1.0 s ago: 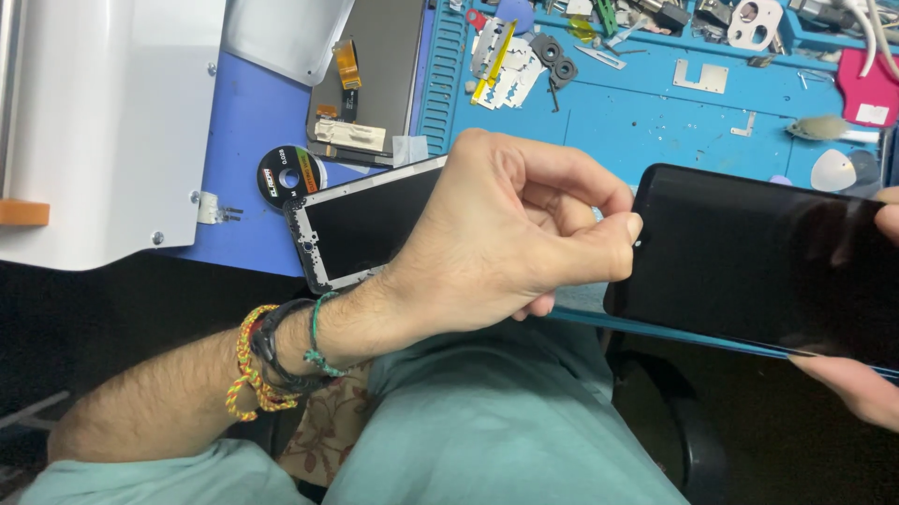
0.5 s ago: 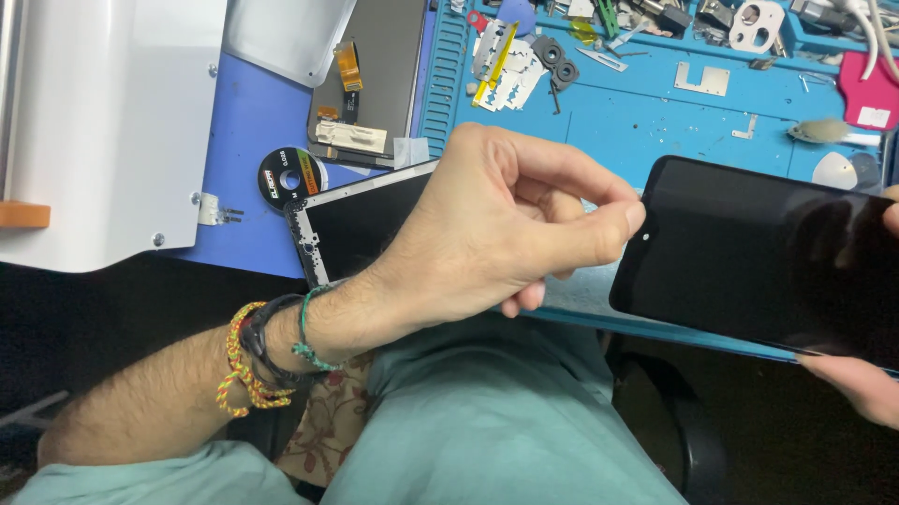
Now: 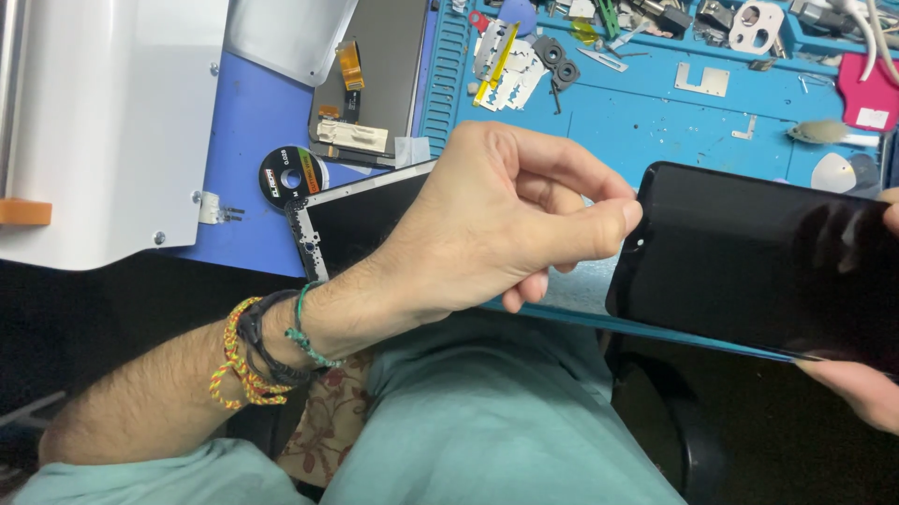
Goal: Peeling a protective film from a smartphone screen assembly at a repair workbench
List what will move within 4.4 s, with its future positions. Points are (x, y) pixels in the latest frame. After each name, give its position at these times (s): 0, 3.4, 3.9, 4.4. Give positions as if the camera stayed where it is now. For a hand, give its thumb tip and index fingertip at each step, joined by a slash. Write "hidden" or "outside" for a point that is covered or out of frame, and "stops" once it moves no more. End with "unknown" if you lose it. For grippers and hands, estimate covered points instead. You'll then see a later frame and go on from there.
black smartphone screen assembly: (767, 265) (776, 281) stops
left hand: (636, 215)/(630, 229) (644, 197)/(638, 212) (640, 202)/(631, 219) (651, 198)/(634, 219)
right hand: (784, 343)/(867, 220) (793, 375)/(847, 214) (778, 380)/(827, 222) (779, 381)/(819, 221)

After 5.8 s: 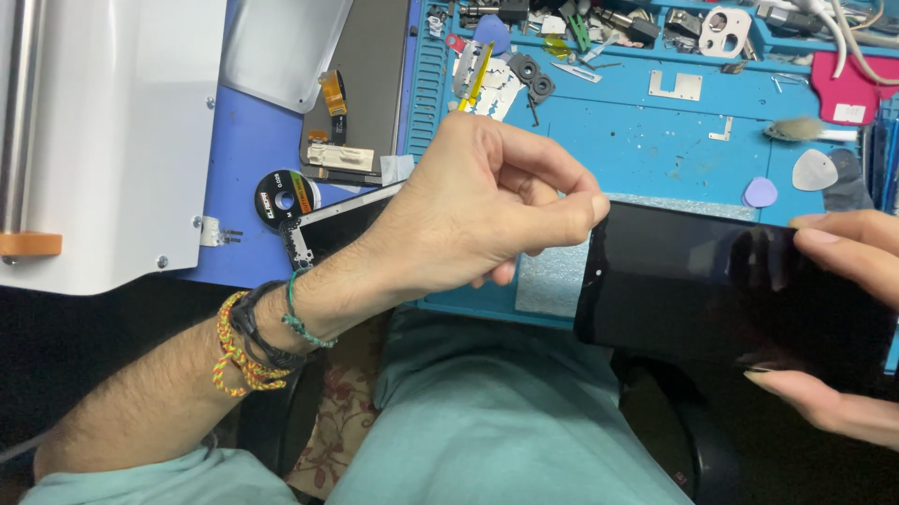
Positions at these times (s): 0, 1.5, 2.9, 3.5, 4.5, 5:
black smartphone screen assembly: (739, 293) (765, 302) (764, 287) (760, 286) (754, 289) (752, 286)
left hand: (603, 207)/(597, 228) (629, 210)/(618, 227) (646, 189)/(634, 214) (627, 200)/(617, 224) stops
right hand: (773, 389)/(803, 223) (767, 376)/(816, 232) (778, 386)/(827, 211) (782, 383)/(817, 212) stops

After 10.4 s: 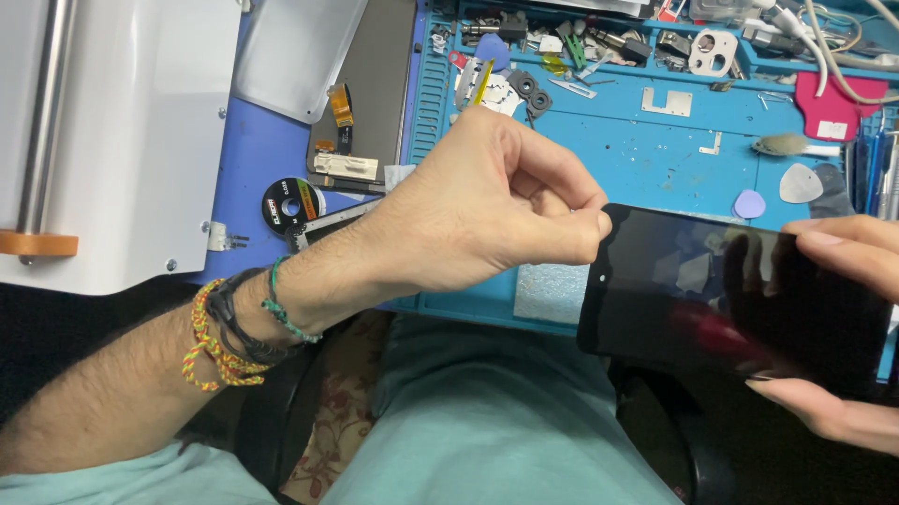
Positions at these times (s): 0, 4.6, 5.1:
left hand: (608, 231)/(595, 254) (611, 254)/(580, 264) (613, 247)/(600, 267)

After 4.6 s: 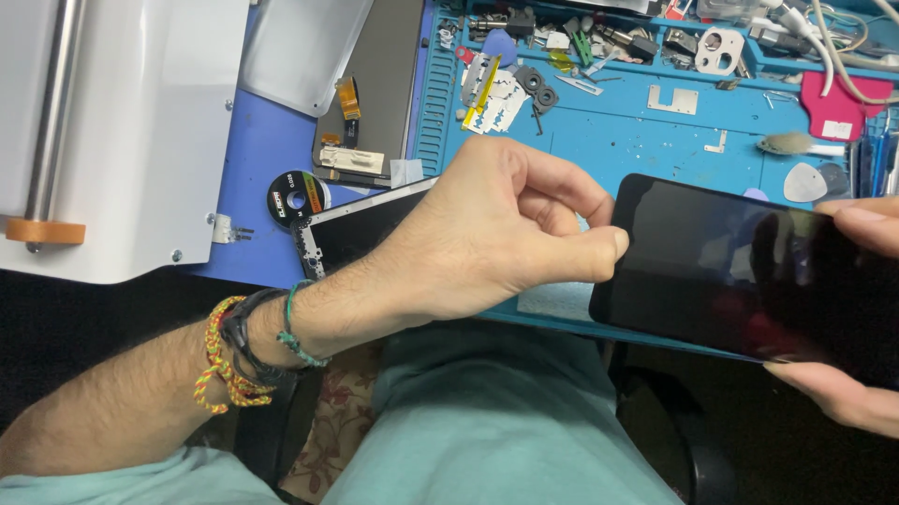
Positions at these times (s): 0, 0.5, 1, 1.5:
left hand: (620, 247)/(589, 258) (623, 240)/(610, 261) (622, 255)/(582, 271) (618, 252)/(566, 267)

